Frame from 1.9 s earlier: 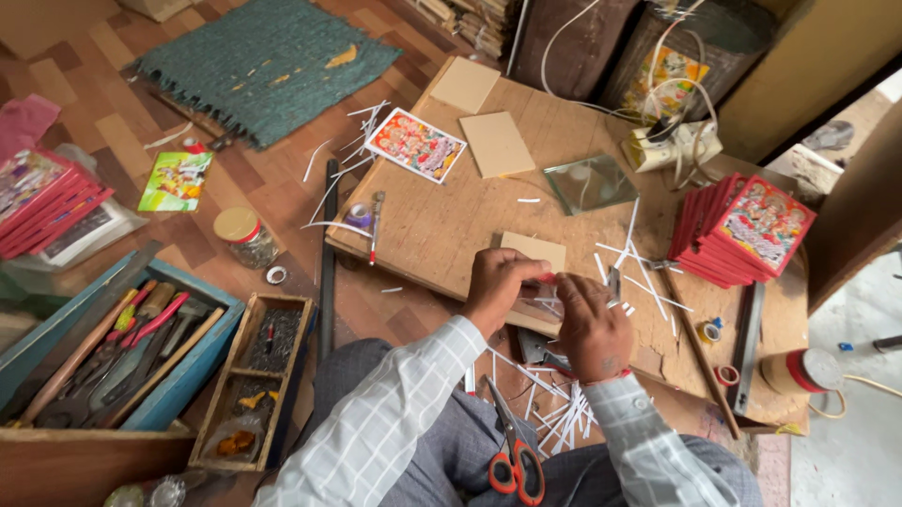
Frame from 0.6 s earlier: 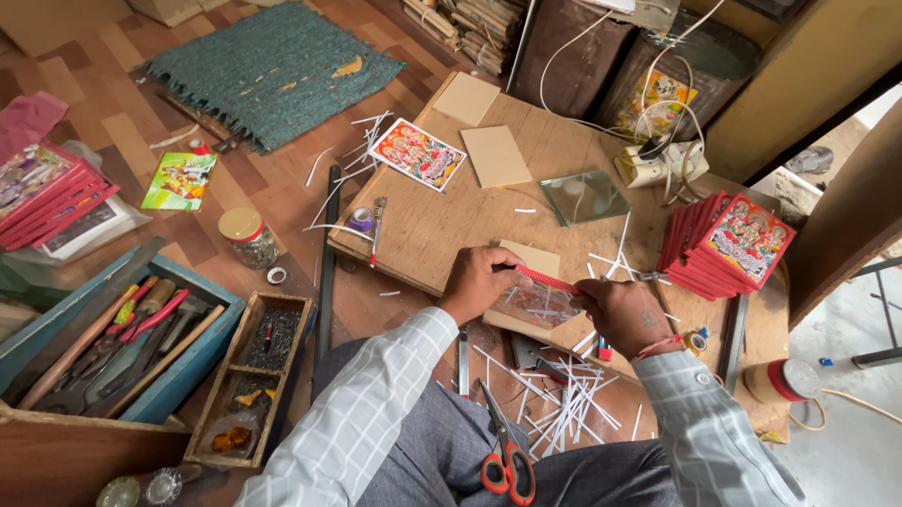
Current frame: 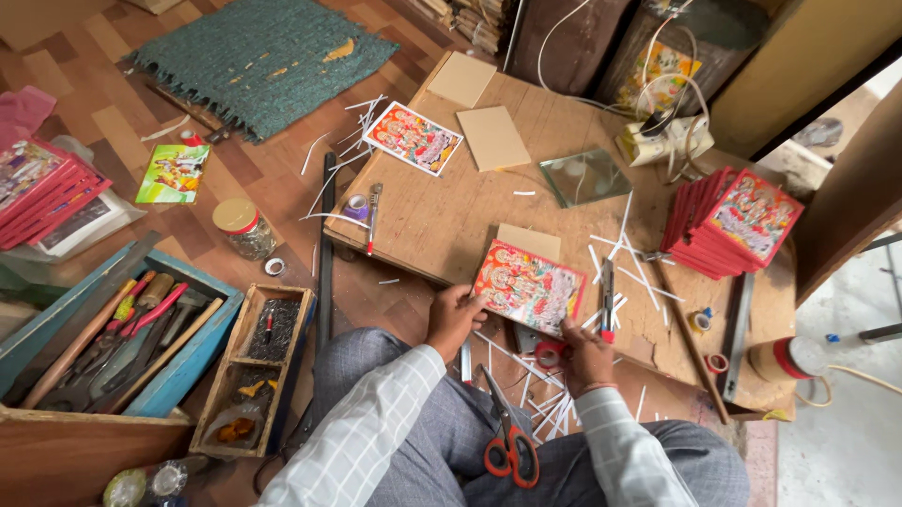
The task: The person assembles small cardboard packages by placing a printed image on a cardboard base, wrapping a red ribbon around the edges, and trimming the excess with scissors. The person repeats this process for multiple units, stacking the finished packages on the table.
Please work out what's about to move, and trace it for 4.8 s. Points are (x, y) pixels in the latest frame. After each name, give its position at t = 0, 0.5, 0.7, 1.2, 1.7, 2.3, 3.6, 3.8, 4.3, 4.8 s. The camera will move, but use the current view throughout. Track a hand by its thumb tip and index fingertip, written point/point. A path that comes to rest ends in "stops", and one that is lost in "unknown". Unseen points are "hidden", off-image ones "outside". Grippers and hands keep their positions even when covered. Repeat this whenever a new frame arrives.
red-edged deity picture package: (528, 287) (520, 293) (520, 293) (520, 293) (520, 293) (515, 292) (517, 292) (516, 292) (523, 295) (536, 258)
left hand: (485, 293)/(484, 296) (515, 336)/(506, 325) (530, 384)/(534, 367) (470, 320)/(458, 317) (457, 307)/(456, 292) (463, 305)/(460, 296) (470, 305)/(467, 308) (466, 306)/(465, 310) (472, 318)/(473, 322) (485, 313)/(477, 304)
right hand: (571, 317)/(564, 320) (560, 324)/(554, 331) (555, 327)/(552, 332) (556, 325)/(549, 328) (561, 350)/(564, 336) (548, 346)/(552, 343) (563, 328)/(565, 327) (534, 319)/(552, 330) (491, 314)/(493, 315) (568, 299)/(572, 289)

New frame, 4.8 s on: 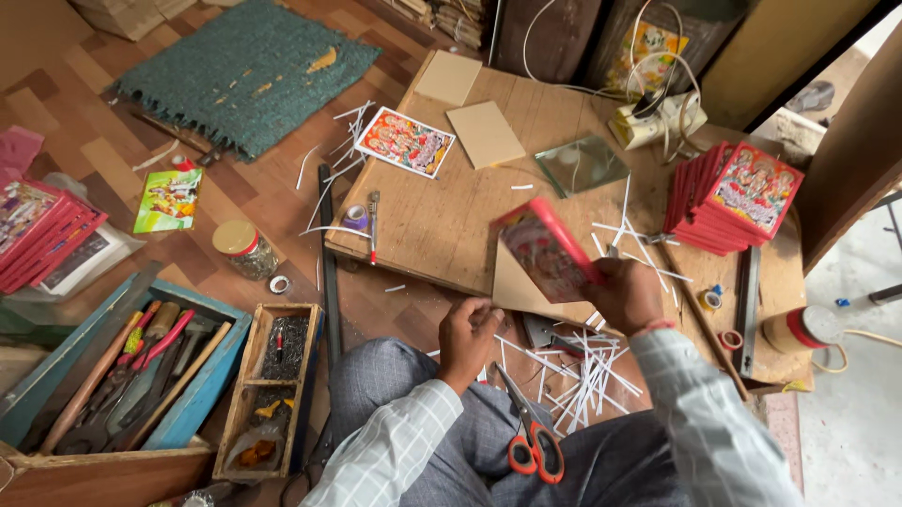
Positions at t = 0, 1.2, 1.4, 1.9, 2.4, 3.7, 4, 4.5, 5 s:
red-edged deity picture package: (547, 252) (552, 279) (547, 276) (535, 271) (545, 268) (533, 270) stops
left hand: (501, 312)/(492, 303) (560, 268)/(548, 270) (538, 247)/(526, 234) (498, 239)/(496, 243) (500, 236)/(497, 243) (601, 279)/(599, 277) (610, 278)/(607, 276) (582, 273)/(579, 269) (497, 254)/(494, 242)
right hand: (583, 290)/(586, 280) (579, 271)/(580, 277) (580, 268)/(581, 276) (581, 266)/(581, 273) (540, 274)/(537, 256) (617, 281)/(610, 278) (613, 279)/(607, 277) (600, 268)/(619, 261) (600, 268)/(612, 257)

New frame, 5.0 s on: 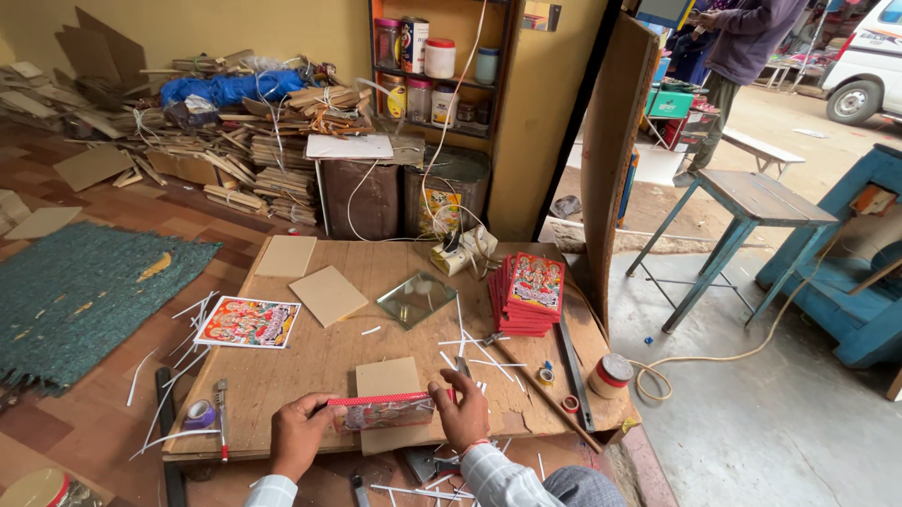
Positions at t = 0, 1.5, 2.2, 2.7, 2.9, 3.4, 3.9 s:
left hand: (342, 408)/(337, 398) (416, 499)/(407, 491) (391, 496)/(379, 493) (359, 488)/(335, 493) (362, 486)/(350, 479) (356, 477)/(352, 481) (357, 473)/(353, 481)
right hand: (433, 389)/(443, 374) (427, 444)/(423, 451) (424, 444)/(424, 452) (426, 444)/(424, 454) (433, 462)/(428, 451) (428, 469)/(430, 464) (427, 467)/(429, 462)

